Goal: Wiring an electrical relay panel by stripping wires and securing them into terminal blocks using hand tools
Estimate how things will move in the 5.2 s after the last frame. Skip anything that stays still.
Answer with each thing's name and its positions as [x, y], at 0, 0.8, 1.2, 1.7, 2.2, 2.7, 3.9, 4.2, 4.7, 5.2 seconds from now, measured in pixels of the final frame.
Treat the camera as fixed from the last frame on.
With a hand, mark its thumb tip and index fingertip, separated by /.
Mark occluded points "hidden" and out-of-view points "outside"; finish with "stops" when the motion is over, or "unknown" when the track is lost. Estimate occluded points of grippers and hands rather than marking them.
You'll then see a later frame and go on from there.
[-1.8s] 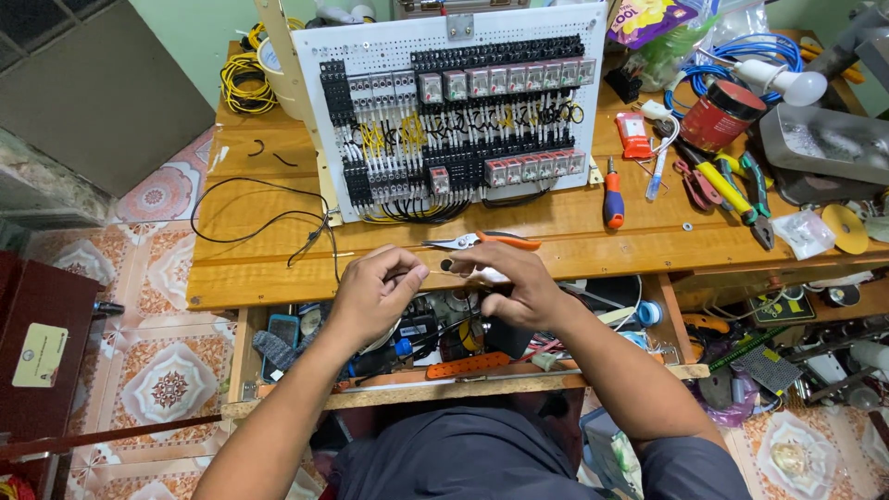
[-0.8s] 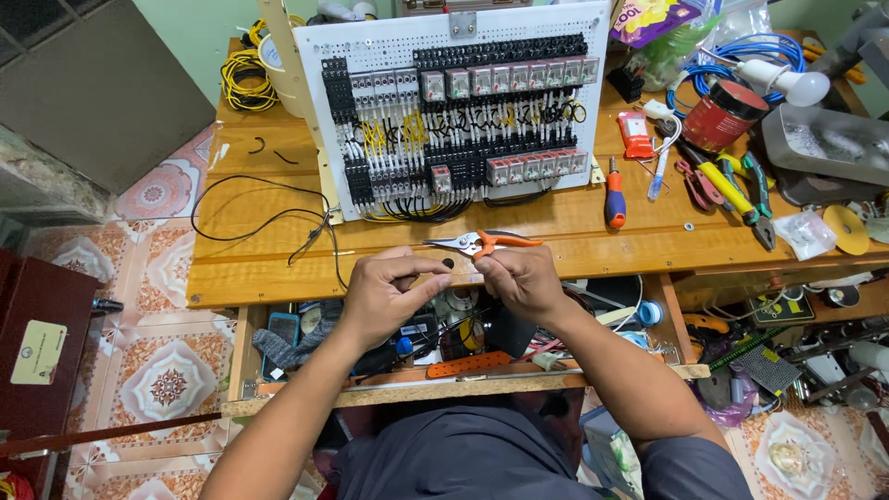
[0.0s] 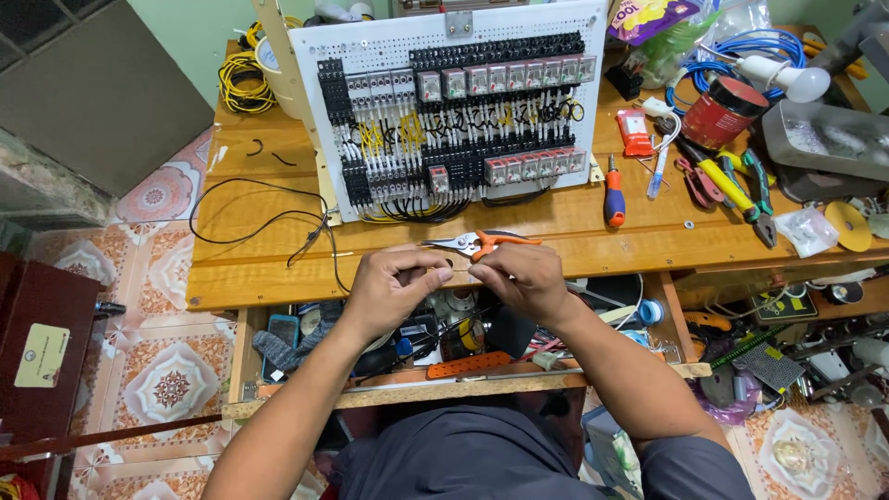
thin black wire: [450, 271] [460, 269] [462, 273] [469, 271] [466, 268] [462, 260] [433, 263] [430, 251] [449, 273] [437, 274]
left hand: [447, 274]/[453, 265] [465, 270]/[472, 262] [464, 273]/[470, 269] [472, 272]/[476, 265] [469, 267]/[473, 267] [459, 265]/[462, 261] [434, 266]/[428, 237] [433, 254]/[414, 215] [446, 273]/[442, 233] [436, 275]/[445, 266]
right hand: [471, 266]/[473, 273] [465, 278]/[472, 249] [470, 267]/[471, 263] [482, 258]/[492, 281] [470, 267]/[471, 268] [480, 251]/[470, 257] [505, 230]/[504, 236] [462, 276]/[480, 235] [453, 274]/[459, 272] [465, 270]/[466, 269]

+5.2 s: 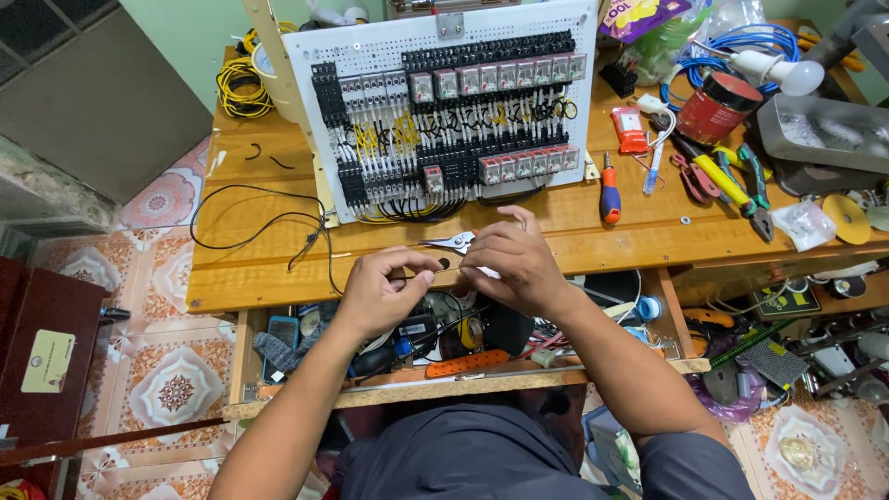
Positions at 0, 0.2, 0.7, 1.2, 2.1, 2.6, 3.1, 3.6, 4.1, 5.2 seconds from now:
thin black wire: [433, 274] [441, 272] [432, 259] [453, 258] [458, 259] [449, 252] [450, 253] [456, 258] [453, 259] [450, 254]
left hand: [432, 275]/[441, 266] [439, 272]/[444, 265] [435, 256]/[439, 252] [454, 252]/[458, 251] [462, 266]/[464, 262] [448, 250]/[454, 252] [452, 256]/[456, 252] [456, 259]/[460, 256] [451, 261]/[455, 262] [448, 247]/[452, 243]
right hand: [460, 269]/[461, 268] [466, 265]/[465, 264] [480, 236]/[480, 234] [462, 280]/[452, 276] [467, 249]/[463, 249] [469, 250]/[457, 243] [460, 266]/[454, 250] [462, 258]/[461, 252] [462, 261]/[461, 272] [454, 257]/[451, 247]

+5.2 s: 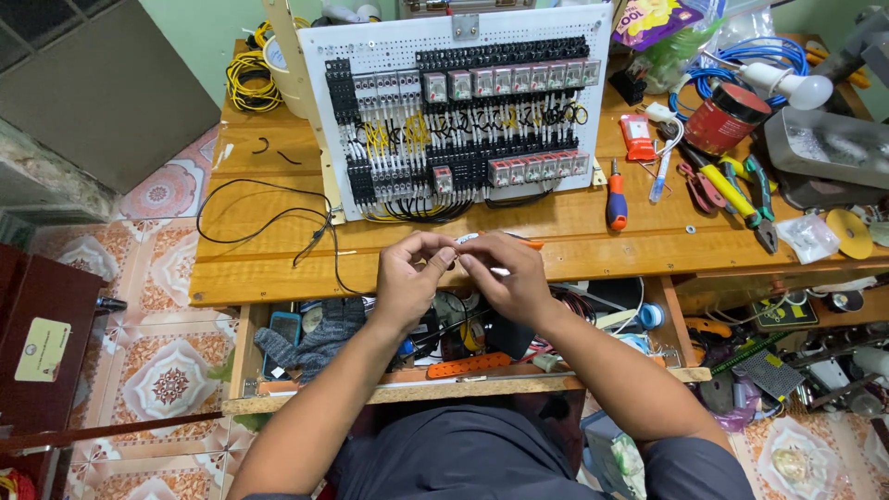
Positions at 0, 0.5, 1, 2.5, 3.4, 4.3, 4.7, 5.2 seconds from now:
left hand: [452, 246]/[456, 242] [465, 248]/[466, 240] [471, 274]/[467, 266] [463, 261]/[462, 258] [459, 253]/[462, 251] [458, 258]/[456, 256] [452, 248]/[451, 250] [455, 257]/[457, 259]
right hand: [459, 256]/[456, 246] [471, 249]/[468, 249] [472, 270]/[477, 278] [469, 254]/[469, 253] [457, 254]/[454, 246] [463, 258]/[468, 268] [460, 265]/[454, 246] [461, 262]/[459, 255]

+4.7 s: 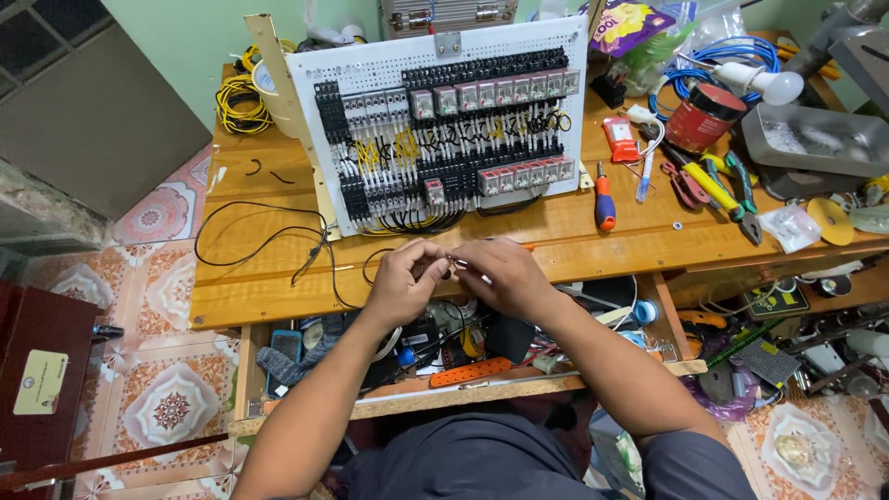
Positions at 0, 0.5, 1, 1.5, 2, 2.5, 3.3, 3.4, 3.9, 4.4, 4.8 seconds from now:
orange-handled snips: [475, 246] [475, 246] [475, 246] [475, 246] [475, 246] [475, 246] [475, 243] [477, 235] [467, 253] [448, 265] [450, 263]
thin black wire: [447, 261] [450, 265] [457, 271] [446, 262] [446, 270] [441, 252] [410, 230] [411, 229] [403, 235] [402, 239] [410, 247]
left hand: [448, 257]/[448, 259] [452, 265]/[454, 266] [462, 277]/[461, 274] [447, 260]/[447, 264] [454, 267]/[447, 270] [447, 260]/[447, 249] [404, 231]/[409, 226] [404, 231]/[409, 226] [397, 239]/[399, 235] [400, 242]/[401, 236] [414, 243]/[414, 241]
right hand: [457, 272]/[450, 254] [458, 269]/[455, 263] [464, 270]/[468, 278] [452, 265]/[448, 261] [455, 271]/[455, 269] [473, 259]/[473, 255] [474, 258]/[478, 231] [481, 246]/[476, 228] [458, 286]/[450, 281] [462, 292]/[435, 274] [458, 290]/[441, 274]

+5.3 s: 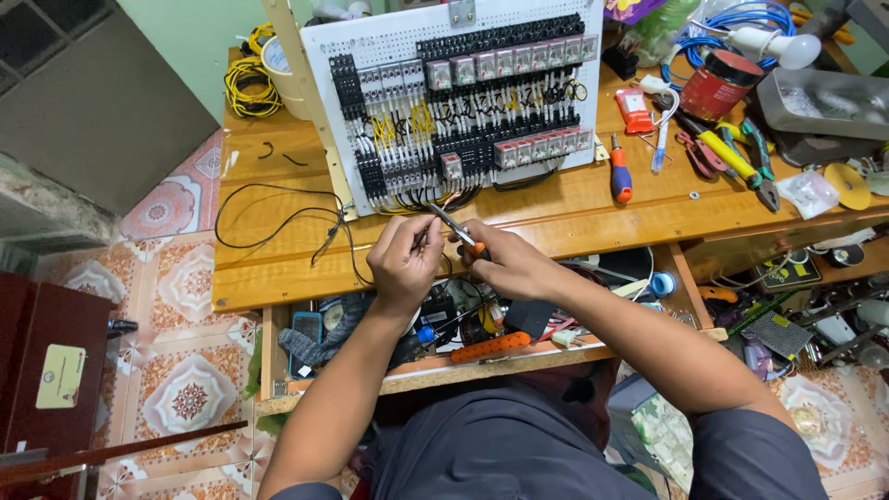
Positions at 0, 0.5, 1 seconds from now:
orange-handled snips: [468, 242] [476, 258] [478, 264]
thin black wire: [431, 224] [440, 241] [445, 250]
left hand: [434, 217]/[436, 218] [444, 242]/[454, 210] [447, 252]/[464, 231]
right hand: [475, 265]/[461, 252] [486, 290]/[444, 252] [489, 301]/[463, 282]

